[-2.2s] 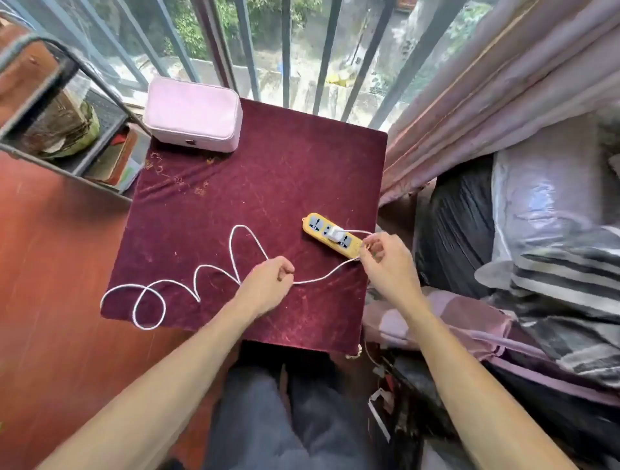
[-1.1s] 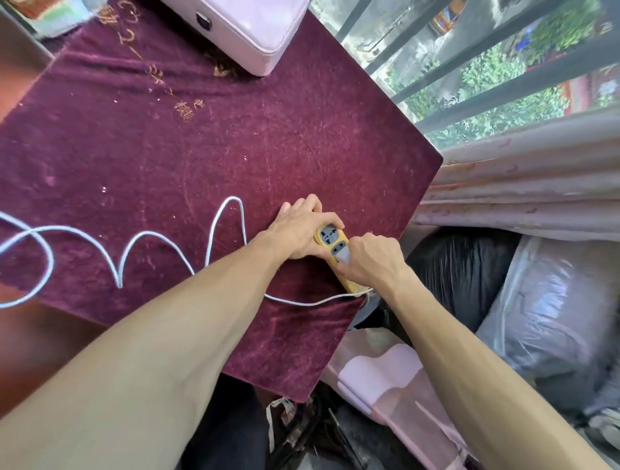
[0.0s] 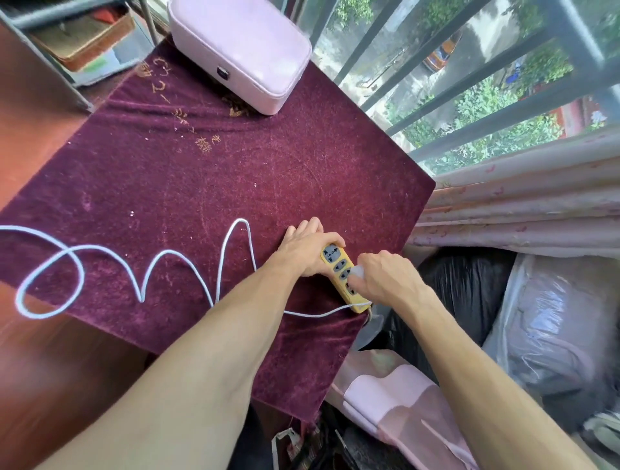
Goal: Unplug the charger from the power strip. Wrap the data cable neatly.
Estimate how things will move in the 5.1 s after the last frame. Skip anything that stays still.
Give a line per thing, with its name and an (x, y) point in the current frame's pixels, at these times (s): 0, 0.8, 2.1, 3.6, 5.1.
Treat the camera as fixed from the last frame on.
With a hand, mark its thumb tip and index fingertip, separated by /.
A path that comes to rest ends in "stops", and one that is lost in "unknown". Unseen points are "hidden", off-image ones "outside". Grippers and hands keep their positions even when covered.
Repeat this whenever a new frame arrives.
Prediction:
white charger plug: (356, 272) outside outside (195, 205) (195, 205)
white data cable: (220, 271) outside outside outside hidden
left hand: (338, 275)/(343, 245) outside unknown

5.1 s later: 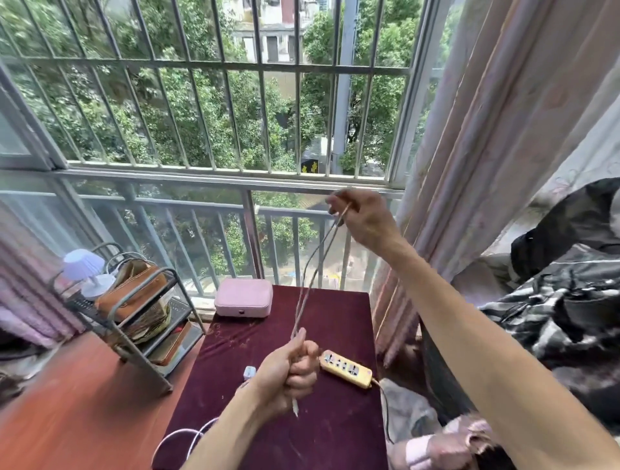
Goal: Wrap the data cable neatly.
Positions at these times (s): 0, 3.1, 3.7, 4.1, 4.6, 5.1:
white data cable: (306, 286) hidden (219, 336) (185, 371) (200, 393) (172, 381)

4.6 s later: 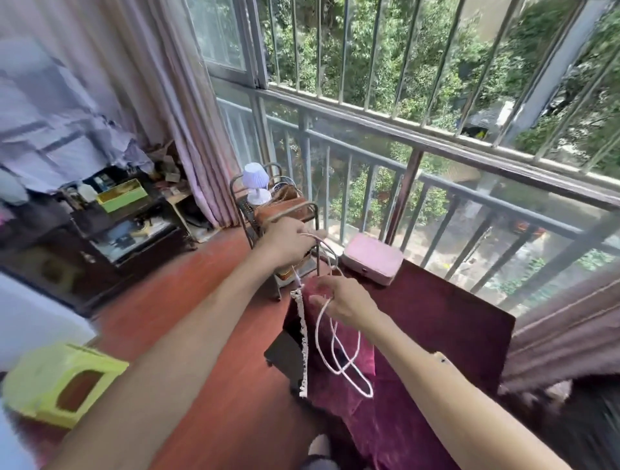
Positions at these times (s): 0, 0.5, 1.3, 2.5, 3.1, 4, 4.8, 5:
white data cable: (336, 344) (309, 314) (299, 322) (284, 331) (304, 333) (433, 389) (491, 272) (509, 287)
left hand: (325, 234)/(301, 251) (278, 261)/(265, 275) (275, 317)/(261, 331) (245, 317)/(243, 324) (317, 302)/(317, 310) (463, 312)/(486, 328) (540, 335)/(565, 365) (603, 322)/outside
right hand: (309, 300)/(313, 289) (274, 317)/(275, 324) (273, 320)/(268, 325) (258, 334)/(256, 336) (309, 310)/(312, 303) (447, 346)/(446, 323) (534, 183)/(512, 187) (515, 248)/(496, 249)

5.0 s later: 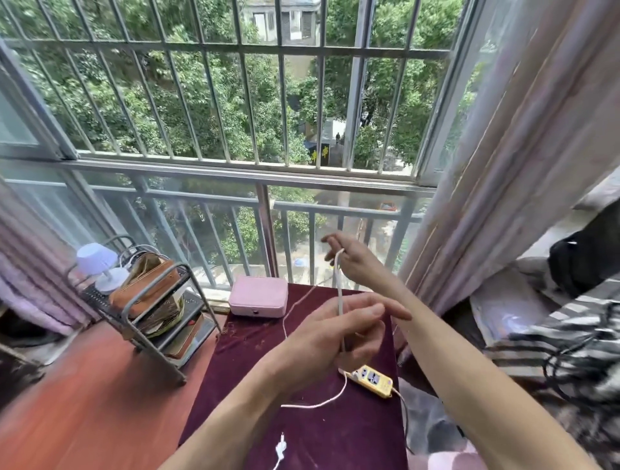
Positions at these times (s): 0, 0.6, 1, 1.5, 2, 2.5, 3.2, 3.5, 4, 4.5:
white data cable: (339, 296) (311, 346) (330, 388) (339, 353) (349, 363) (326, 322) (327, 347) (344, 328) (372, 369) (324, 333)
left hand: (382, 309)/(409, 317) (323, 260)/(325, 243) (335, 305)/(339, 279) (353, 282)/(390, 311) (385, 293)/(391, 316) (345, 275)/(344, 274) (350, 317)/(360, 332) (347, 281)/(371, 338) (368, 283)/(379, 289) (344, 283)/(360, 281)
right hand: (341, 255)/(331, 260) (325, 361)/(320, 353) (329, 329)/(331, 327) (365, 244)/(359, 241) (378, 248)/(363, 249) (321, 342)/(315, 342) (341, 315)/(349, 317) (349, 290)/(352, 290) (344, 294)/(333, 308) (320, 355)/(322, 350)

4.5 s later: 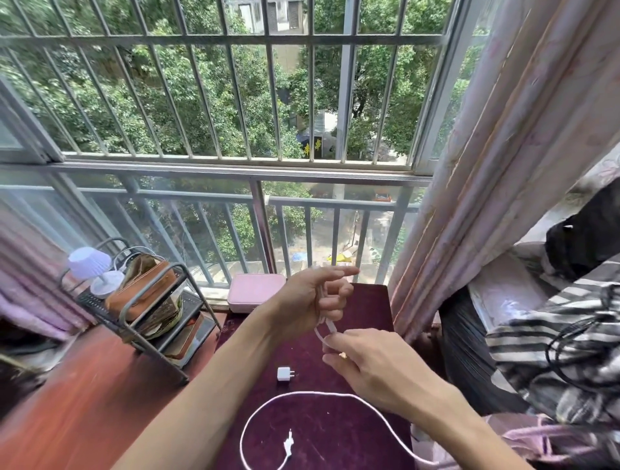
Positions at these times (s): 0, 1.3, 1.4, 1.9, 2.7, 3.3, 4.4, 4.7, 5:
white data cable: (325, 329) (341, 315) (341, 315) (328, 304) (304, 297) (318, 272) (322, 275) (311, 326) (316, 325)
left hand: (344, 277)/(359, 274) (386, 305)/(391, 324) (387, 308)/(392, 325) (360, 304)/(376, 310) (314, 269)/(325, 267) (337, 255)/(345, 261) (339, 240)/(342, 262) (318, 273)/(332, 278) (334, 289)/(350, 299)
right hand: (322, 352)/(324, 347) (350, 280)/(359, 282) (355, 269)/(364, 270) (349, 285)/(349, 274) (318, 345)/(303, 345) (327, 288)/(332, 293) (306, 332)/(316, 334) (313, 348)/(326, 353) (320, 350)/(333, 346)

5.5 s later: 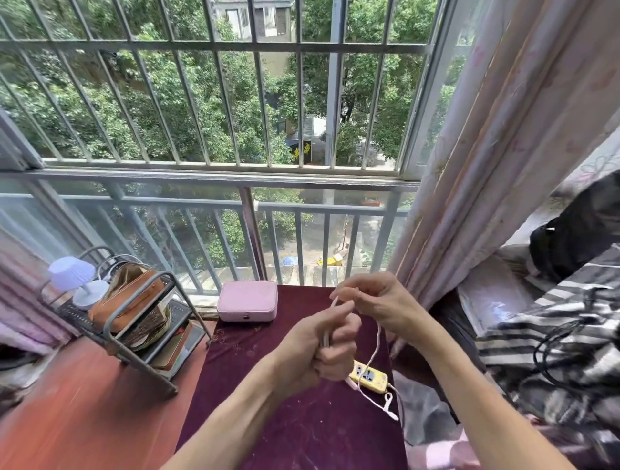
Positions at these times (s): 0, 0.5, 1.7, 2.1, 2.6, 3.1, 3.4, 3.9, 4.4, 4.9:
white data cable: (328, 334) (315, 318) (332, 329) (298, 310) (331, 323) (313, 296) (301, 309) (307, 312) (348, 315) (351, 338)
left hand: (353, 304)/(339, 339) (321, 270)/(324, 287) (324, 282)/(331, 277) (303, 268)/(317, 270) (339, 284)/(370, 344) (311, 252)/(318, 265) (300, 256)/(307, 261) (319, 279)/(332, 285) (373, 311)/(379, 348) (387, 310)/(372, 351)
right hand: (339, 288)/(329, 295) (321, 345)/(310, 358) (328, 318)/(326, 339) (325, 345)/(327, 362) (338, 301)/(340, 298) (333, 317)/(313, 320) (329, 346)/(312, 334) (352, 342)/(327, 339) (351, 277)/(340, 293) (347, 311)/(335, 326)

